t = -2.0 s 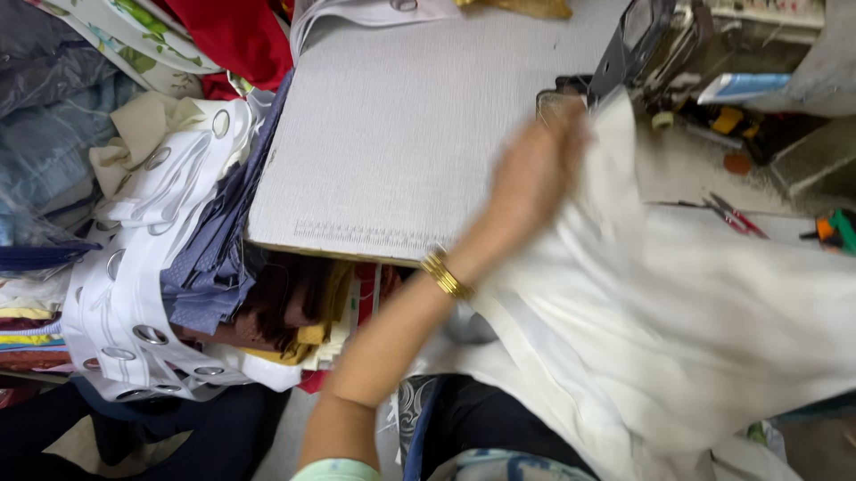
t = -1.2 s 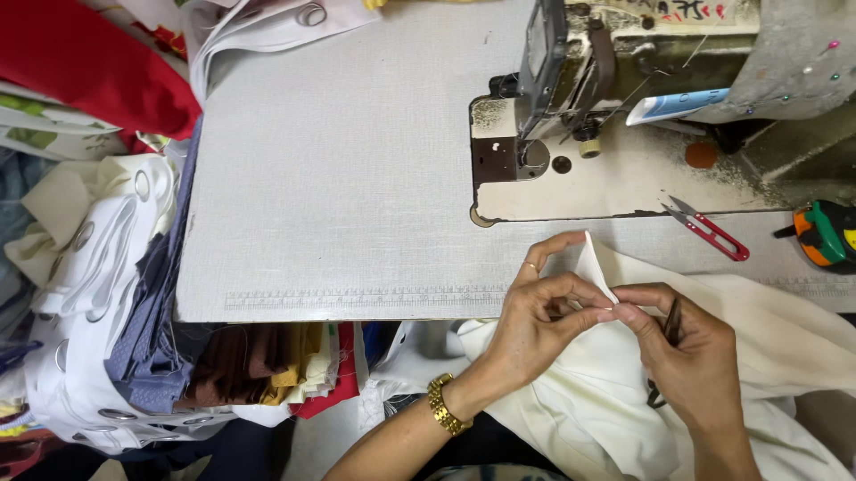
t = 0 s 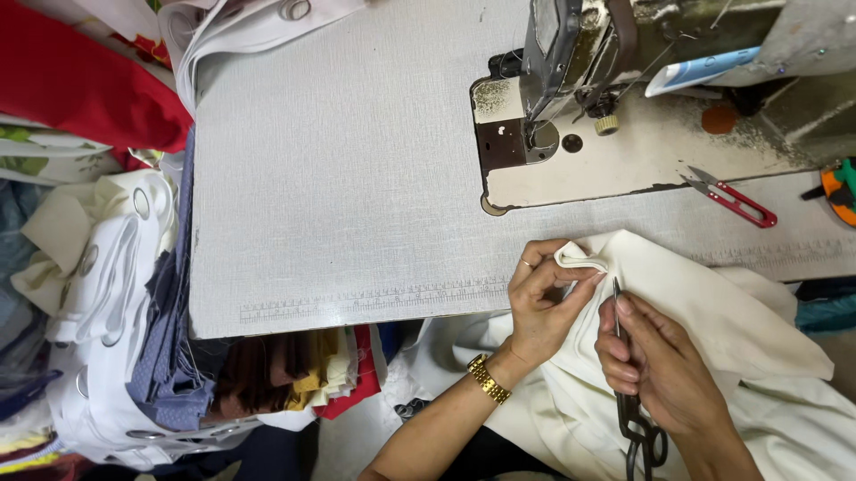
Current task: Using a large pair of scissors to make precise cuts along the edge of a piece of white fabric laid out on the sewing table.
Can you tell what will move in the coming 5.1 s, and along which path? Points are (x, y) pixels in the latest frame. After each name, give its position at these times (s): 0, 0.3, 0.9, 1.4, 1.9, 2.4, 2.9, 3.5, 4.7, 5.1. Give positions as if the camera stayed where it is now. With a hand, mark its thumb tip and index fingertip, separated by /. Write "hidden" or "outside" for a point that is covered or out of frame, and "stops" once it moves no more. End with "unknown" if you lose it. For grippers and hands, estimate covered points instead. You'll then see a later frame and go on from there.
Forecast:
white fabric: (682, 314) (689, 322) (686, 318) (689, 319) (689, 318) (618, 350) (625, 354) (629, 338) (614, 292) (605, 313)
large black scissors: (629, 390) (625, 395) (618, 392) (627, 389) (632, 383) (676, 306) (676, 309) (676, 396) (658, 374) (646, 355)
left hand: (599, 275)/(594, 267) (598, 276)/(593, 272) (597, 278)/(593, 273) (602, 283)/(597, 278) (602, 285)/(599, 280) (604, 279)/(604, 272) (616, 293)/(617, 286) (625, 284)/(618, 281) (590, 256)/(596, 228) (589, 283)/(602, 261)
right hand: (618, 299)/(609, 329) (612, 299)/(604, 328) (611, 301)/(601, 330) (615, 301)/(605, 333) (616, 300)/(613, 337) (621, 279)/(628, 266) (637, 287)/(636, 284) (667, 324)/(637, 345) (649, 320)/(631, 321) (620, 290)/(621, 297)

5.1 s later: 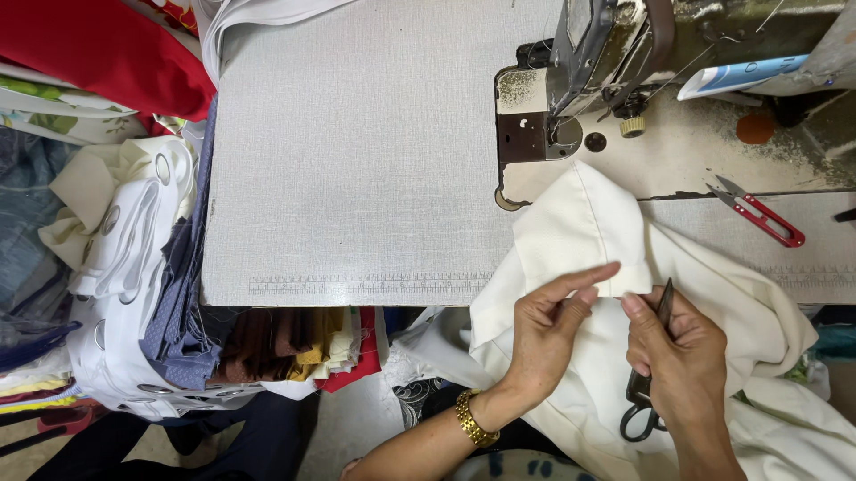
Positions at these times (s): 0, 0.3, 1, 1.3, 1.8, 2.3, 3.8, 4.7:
white fabric: (609, 321) (598, 315) (612, 337) (614, 339) (611, 348) (604, 350) (590, 331) (642, 330)
large black scissors: (646, 367) (649, 369) (645, 364) (650, 366) (698, 396) (698, 399) (655, 357) (723, 262)
left hand: (595, 289)/(610, 268) (635, 379)/(631, 300) (602, 295)/(599, 287) (600, 290)/(601, 287) (603, 283)/(602, 288) (602, 284)/(601, 286) (525, 268)/(506, 252) (618, 281)/(611, 266)
right hand: (627, 299)/(627, 306) (627, 292)/(640, 309) (625, 293)/(632, 301) (626, 293)/(634, 304) (634, 322)/(630, 313) (627, 320)/(633, 314) (609, 298)/(636, 340) (667, 209)/(728, 250)

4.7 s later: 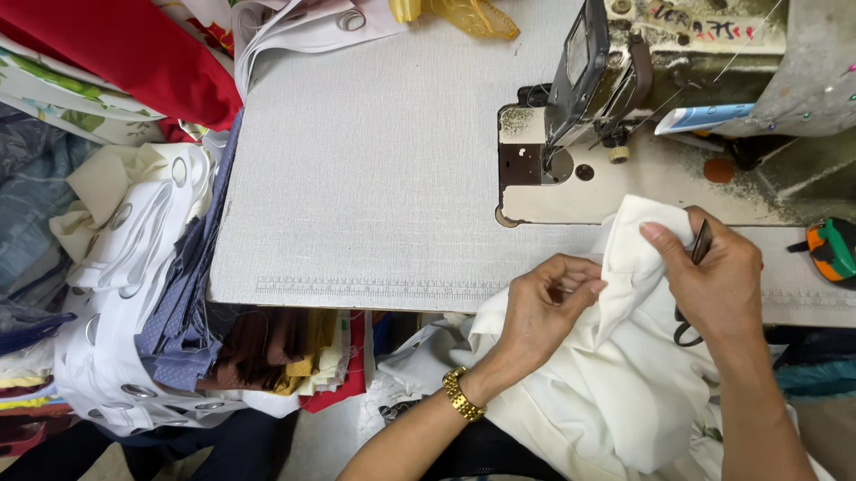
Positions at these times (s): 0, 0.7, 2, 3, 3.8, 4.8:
white fabric: (629, 334) (635, 344) (636, 338) (626, 364) stops
large black scissors: (697, 274) (704, 327) (700, 350) (702, 382) (704, 379) (712, 382)
left hand: (607, 287)/(601, 275) (641, 295)/(642, 285) (603, 278)/(594, 284) (613, 305)/(604, 303) (598, 301)/(600, 305) (596, 301)/(600, 305)
right hand: (648, 227)/(701, 263) (658, 288)/(664, 281) (712, 311)/(677, 305) (630, 332)/(631, 346) (620, 328)/(637, 350) (618, 333)/(643, 355)

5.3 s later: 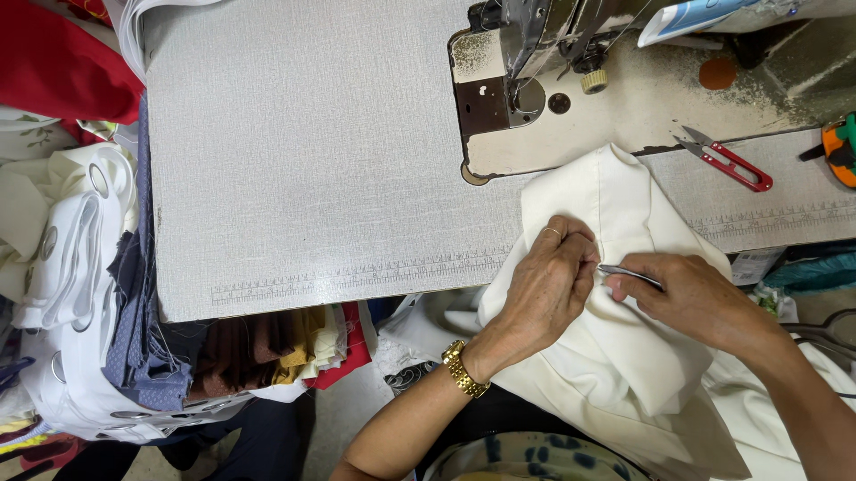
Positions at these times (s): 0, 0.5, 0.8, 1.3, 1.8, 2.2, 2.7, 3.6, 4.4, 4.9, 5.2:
white fabric: (618, 327) (627, 334) (620, 337) (616, 334) (627, 330) (627, 328) (622, 327) (631, 331) (599, 329) (588, 334) (622, 345)
large black scissors: (722, 310) (726, 330) (717, 333) (721, 333) (708, 290) (700, 279) (713, 263) (739, 260) (663, 270) (658, 272) (756, 302)
left hand: (586, 261)/(590, 261) (599, 264)/(590, 258) (585, 263)/(584, 264) (580, 265)/(584, 262) (574, 273)/(577, 271) (555, 271)/(561, 270) (576, 270)/(571, 270) (574, 270)/(571, 273) (511, 290)/(513, 276) (524, 258)/(520, 254) (602, 225)/(587, 204)
right hand: (611, 283)/(636, 305) (616, 281)/(622, 297) (607, 281)/(629, 312) (605, 278)/(620, 294) (622, 278)/(644, 294) (609, 271)/(615, 268) (611, 281)/(639, 291) (593, 277)/(643, 291) (571, 273)/(568, 261) (590, 307)/(596, 262) (614, 309)/(627, 270)

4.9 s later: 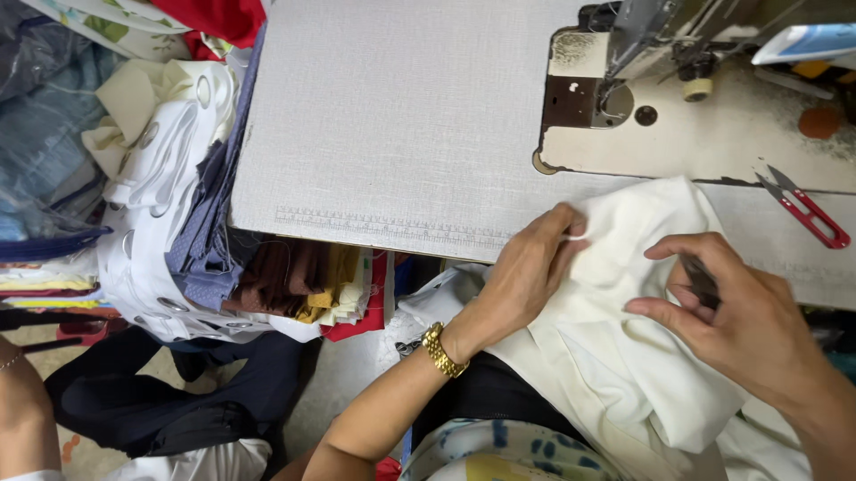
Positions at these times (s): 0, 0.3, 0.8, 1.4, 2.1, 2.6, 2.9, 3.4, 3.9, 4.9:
white fabric: (622, 327) (658, 335) (680, 378) (677, 357) (694, 370) (689, 345) (693, 353) (692, 358) (690, 349) (674, 341)
large black scissors: (706, 287) (808, 318) (772, 334) (749, 315) (802, 337) (815, 388) (818, 391) (820, 390) (812, 396) (764, 333)
left hand: (576, 243)/(574, 238) (669, 216)/(658, 195) (708, 342)/(678, 261) (652, 293)/(672, 275) (701, 336)/(677, 332) (691, 298)/(688, 289) (696, 301)/(696, 295) (703, 307)/(703, 297) (692, 299)/(693, 292) (669, 283)/(664, 279)
right hand: (628, 307)/(645, 266) (657, 302)/(681, 265) (711, 273)/(725, 287) (701, 287)/(706, 285) (733, 315)/(734, 318) (736, 328)/(736, 319) (721, 321)/(748, 332) (719, 319)/(751, 328) (709, 317)/(737, 331) (710, 284)/(723, 288)

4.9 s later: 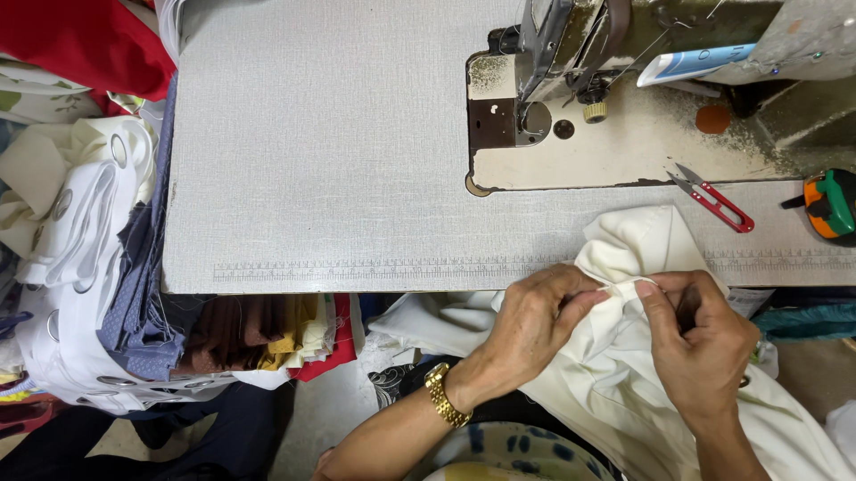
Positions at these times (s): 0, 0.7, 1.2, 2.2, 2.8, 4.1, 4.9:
white fabric: (618, 347) (618, 323) (620, 299) (601, 335) (605, 320) (586, 330) (574, 345)
large black scissors: (695, 327) (700, 288) (745, 197) (657, 342) (687, 307) (637, 315) (627, 362)
left hand: (603, 296)/(600, 291) (547, 280)/(562, 281) (552, 285)/(556, 267) (560, 293)/(557, 276) (534, 273)/(523, 279) (532, 278)/(556, 260) (543, 282)/(571, 270)
right hand: (644, 286)/(655, 288) (653, 257)/(692, 228) (711, 196)/(755, 172) (575, 300)/(600, 286) (627, 317)/(654, 273) (600, 290)/(593, 308) (567, 294)/(557, 320)

